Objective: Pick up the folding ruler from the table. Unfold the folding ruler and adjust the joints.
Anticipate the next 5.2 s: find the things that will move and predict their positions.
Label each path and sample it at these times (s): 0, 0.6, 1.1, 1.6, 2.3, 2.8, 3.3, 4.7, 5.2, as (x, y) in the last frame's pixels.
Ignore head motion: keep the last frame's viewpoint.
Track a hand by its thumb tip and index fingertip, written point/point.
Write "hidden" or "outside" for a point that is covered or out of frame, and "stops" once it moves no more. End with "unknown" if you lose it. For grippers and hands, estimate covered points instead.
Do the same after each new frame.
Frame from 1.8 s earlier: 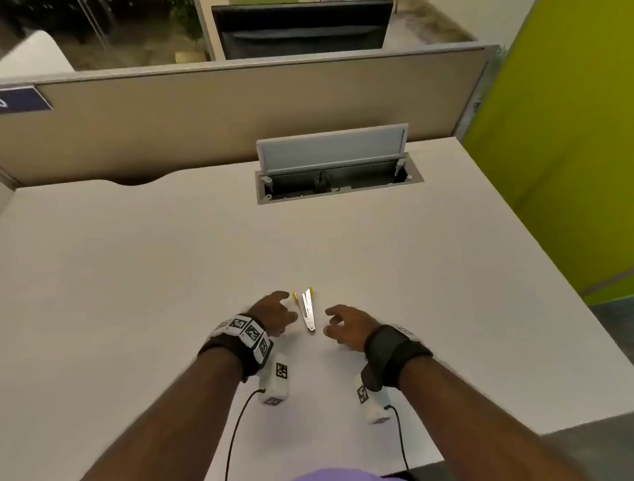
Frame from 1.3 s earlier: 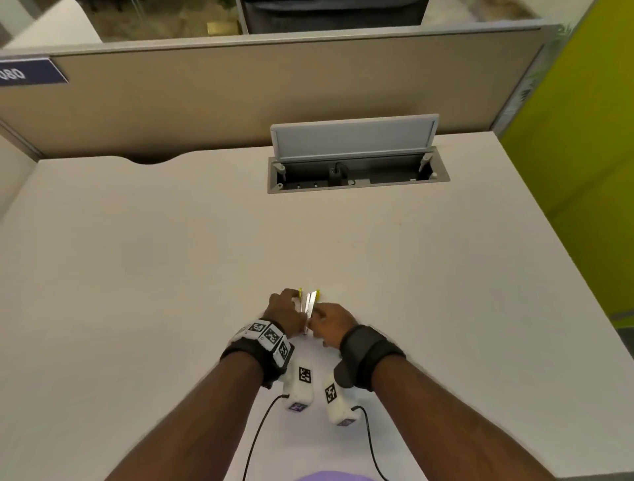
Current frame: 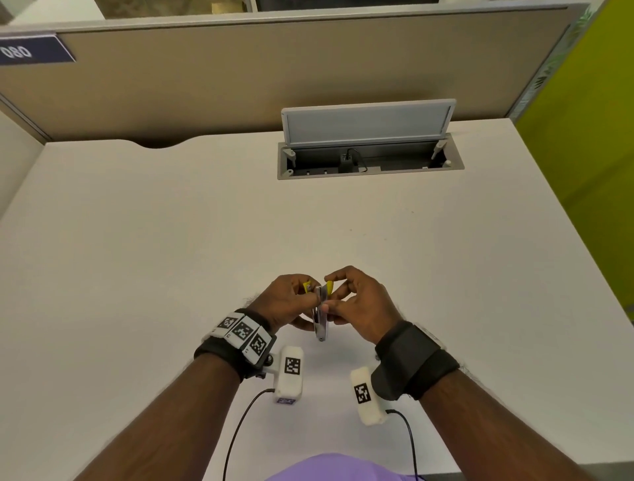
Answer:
small metal stapler with yellow tips (the task's folding ruler): (320, 311) (322, 294) (316, 308) (324, 314) (323, 319) (325, 317) (303, 326) (320, 328) (323, 328)
left hand: (328, 296)/(323, 301) (313, 276)/(316, 260) (303, 274)/(314, 260) (317, 281)/(331, 276) (318, 283)/(332, 280) (317, 277)/(331, 272) (293, 295)/(304, 288) (308, 294)/(322, 285) (313, 295)/(327, 285)
right hand: (323, 305)/(325, 280) (334, 286)/(352, 268) (328, 321)/(329, 285) (326, 283)/(315, 256) (323, 304)/(325, 295) (329, 307)/(331, 300) (387, 316)/(386, 302) (334, 297)/(327, 296) (336, 303)/(326, 296)

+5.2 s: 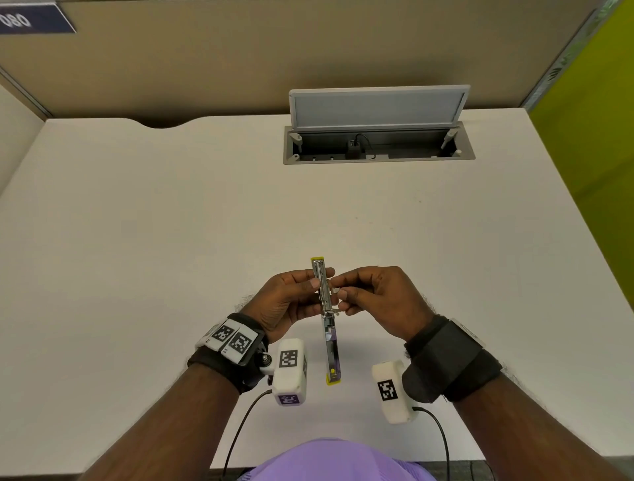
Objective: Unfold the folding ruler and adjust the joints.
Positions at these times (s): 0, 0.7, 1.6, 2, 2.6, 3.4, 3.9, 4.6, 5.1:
small metal stapler with yellow tips (the task's folding ruler): (328, 314) (329, 316) (333, 317) (335, 321) (333, 316) (336, 320) (336, 320) (336, 318) (341, 316)
left hand: (318, 281)/(333, 272) (320, 279)/(334, 271) (327, 280)/(340, 273) (330, 285)/(345, 282) (325, 280)/(340, 274) (331, 285)/(346, 281) (331, 285)/(345, 281) (328, 281)/(344, 275) (334, 278)/(348, 271)
right hand: (342, 290)/(332, 283) (332, 293)/(323, 283) (335, 293)/(331, 290) (334, 296)/(335, 288) (330, 293)/(334, 289) (338, 297)/(337, 293) (335, 295)/(337, 295) (341, 286)/(337, 274) (339, 284)/(337, 283)

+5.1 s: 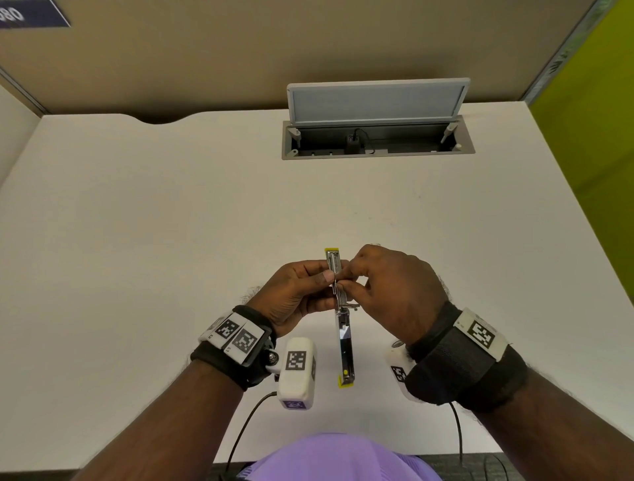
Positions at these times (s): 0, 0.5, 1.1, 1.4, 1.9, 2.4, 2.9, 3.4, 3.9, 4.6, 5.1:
small metal stapler with yellow tips (the task's folding ruler): (341, 311) (343, 315) (334, 295) (336, 292) (339, 295) (350, 310) (347, 317) (338, 299) (341, 299) stops
left hand: (333, 273)/(348, 266) (334, 276)/(349, 271) (319, 251)/(336, 242) (322, 247)/(340, 237) (324, 250)/(342, 239) (341, 267)/(360, 260) (341, 278)/(357, 271) (325, 257)/(339, 248) (329, 257)/(346, 249) (336, 263)/(353, 256) (334, 262)/(349, 253)
right hand: (338, 279)/(336, 278) (339, 290)/(338, 286) (348, 293)/(346, 288) (350, 278)/(348, 272) (351, 271)/(346, 259) (348, 265)/(352, 253) (349, 262)/(351, 259) (344, 288)/(346, 280) (344, 268)/(341, 264) (351, 254)/(345, 251) (348, 263)/(342, 252)

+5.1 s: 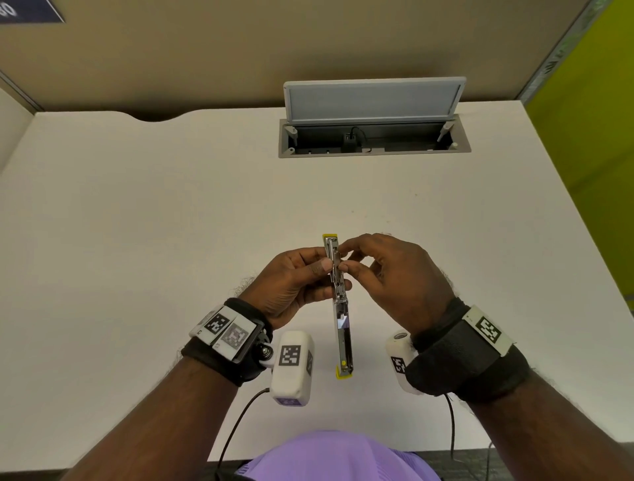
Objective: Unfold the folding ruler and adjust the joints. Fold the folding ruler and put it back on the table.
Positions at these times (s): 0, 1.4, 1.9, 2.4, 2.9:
small metal stapler with yellow tips (the task's folding ruler): (340, 300) (336, 275) (342, 274) (344, 268) (343, 274)
left hand: (330, 260)/(346, 250) (315, 245)/(323, 234) (338, 266)/(343, 246) (346, 272)/(344, 258) (349, 278)/(339, 267)
right hand: (344, 260)/(339, 249) (346, 315)/(348, 280) (352, 273)/(348, 256) (345, 268)/(344, 257) (343, 276)/(343, 264)

